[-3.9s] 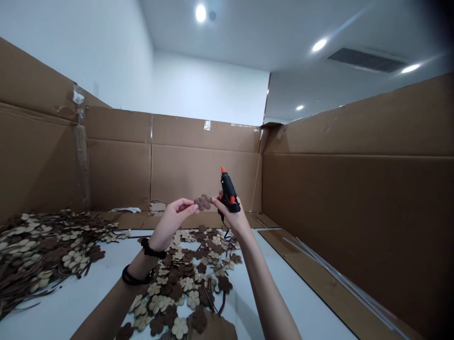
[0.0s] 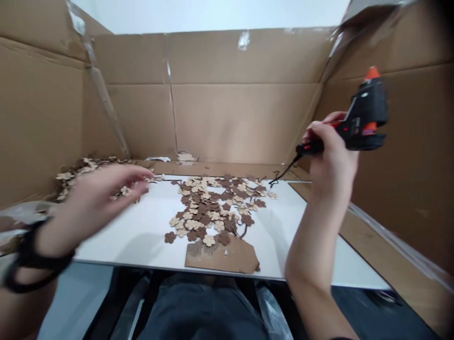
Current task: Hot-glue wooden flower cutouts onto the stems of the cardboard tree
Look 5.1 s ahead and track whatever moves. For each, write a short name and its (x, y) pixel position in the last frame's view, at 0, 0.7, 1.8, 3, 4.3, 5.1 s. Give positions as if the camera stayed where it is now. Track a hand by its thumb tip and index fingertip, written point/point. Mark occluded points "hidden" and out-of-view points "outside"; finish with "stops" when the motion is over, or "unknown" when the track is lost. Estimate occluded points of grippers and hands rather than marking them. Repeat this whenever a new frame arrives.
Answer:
black and orange hot glue gun: (364, 115) (347, 113) (258, 142) (278, 126) (281, 126) (268, 130)
brown flower cutout with cord stems: hidden hidden (222, 142) (223, 136) (243, 137) (236, 140)
left hand: (168, 203)/(173, 192) (250, 215)/(248, 216) (221, 138)/(223, 139) (219, 138)/(219, 137) (213, 195)/(211, 190) (218, 150)/(215, 154)
right hand: (313, 126)/(328, 124) (306, 120)/(308, 121) (266, 137)/(250, 155) (251, 138)/(256, 133) (254, 137)/(260, 133) (246, 140)/(252, 138)

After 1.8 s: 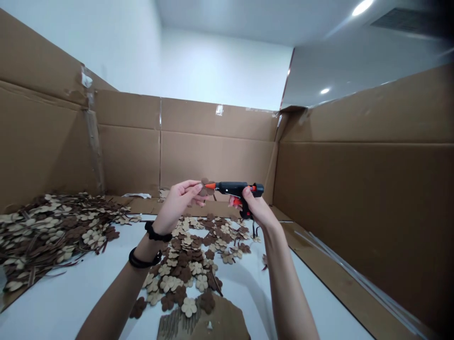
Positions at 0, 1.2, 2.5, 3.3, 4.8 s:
black and orange hot glue gun: (236, 190) (251, 178) (253, 177) (244, 179) (228, 184)
brown flower cutout with cord stems: (206, 187) (207, 182) (224, 183) (218, 185) (208, 197)
left hand: (205, 184)/(206, 184) (203, 184)/(203, 182) (195, 240)/(194, 234) (202, 193)/(199, 196) (204, 199)/(200, 203)
right hand: (242, 187)/(231, 200) (231, 186)/(235, 181) (233, 184)/(237, 181) (226, 186)/(231, 184) (212, 196)/(216, 191)

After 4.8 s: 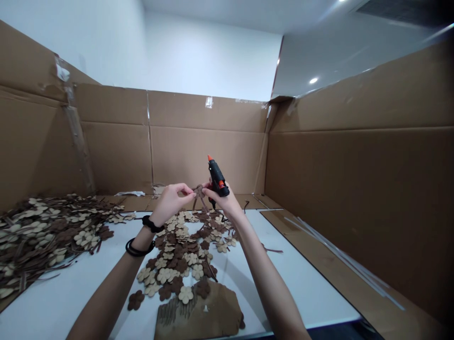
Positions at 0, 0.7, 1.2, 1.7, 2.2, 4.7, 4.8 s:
black and orange hot glue gun: (218, 178) (220, 176) (216, 178) (214, 178) (226, 173) (294, 163) (296, 163)
brown flower cutout with cord stems: (199, 191) (200, 188) (199, 190) (195, 191) (152, 195) hidden hidden
left hand: (195, 193)/(192, 198) (174, 171)/(173, 181) (199, 191)/(198, 199) (198, 192)/(187, 196) (155, 192)/(145, 198) unknown
right hand: (203, 190)/(206, 185) (205, 186)/(210, 182) (202, 188)/(207, 186) (198, 191)/(204, 186) (212, 180)/(215, 180) (278, 162)/(273, 164) (280, 162)/(273, 165)

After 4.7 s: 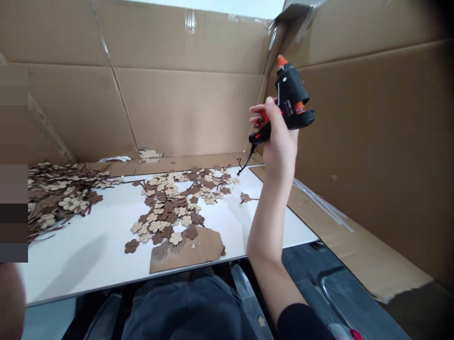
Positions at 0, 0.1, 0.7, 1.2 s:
black and orange hot glue gun: (290, 97) (293, 97) (303, 96) (290, 99)
right hand: (271, 97)/(265, 104) (273, 96)/(265, 105) (282, 95)/(270, 99) (269, 99)/(266, 106)

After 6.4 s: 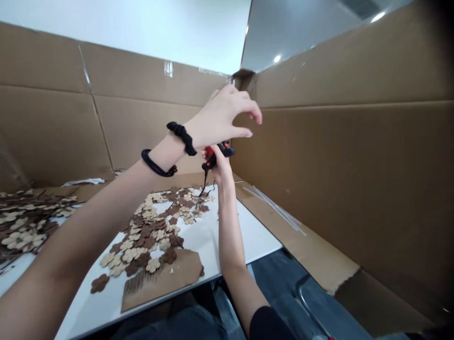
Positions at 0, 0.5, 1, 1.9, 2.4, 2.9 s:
black and orange hot glue gun: (221, 151) (242, 138) (259, 141) (235, 137) (234, 137) (214, 143)
left hand: (249, 132)/(257, 124) (221, 130)/(234, 109) (183, 132)/(188, 132) (197, 179)/(200, 181) (165, 136)/(165, 166) unknown
right hand: (212, 141)/(209, 146) (223, 143)/(230, 144) (238, 143)/(246, 144) (218, 143)/(218, 147) (218, 143)/(219, 146) (201, 144)/(203, 144)

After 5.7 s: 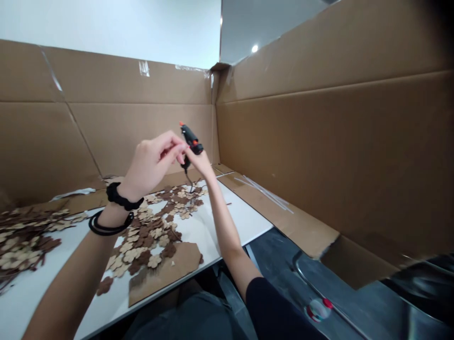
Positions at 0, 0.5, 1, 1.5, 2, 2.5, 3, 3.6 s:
black and orange hot glue gun: (191, 141) (210, 131) (196, 146) (169, 159) (173, 161) (179, 151) (166, 156) (170, 152)
brown flower cutout: hidden hidden (165, 175) (135, 165) (137, 169) (139, 171) (148, 176) (152, 172)
left hand: (185, 149)/(187, 153) (180, 205)/(184, 201) (161, 174)/(164, 173) (132, 165)/(140, 165) (132, 167)/(143, 169) (135, 170)/(140, 174) (144, 174)/(148, 179) (150, 195)/(152, 197)
right hand: (182, 142)/(183, 152) (198, 135)/(198, 145) (192, 145)/(190, 159) (169, 152)/(169, 171) (171, 154)/(178, 174) (167, 156)/(177, 161) (154, 172)/(161, 168) (156, 168)/(165, 161)

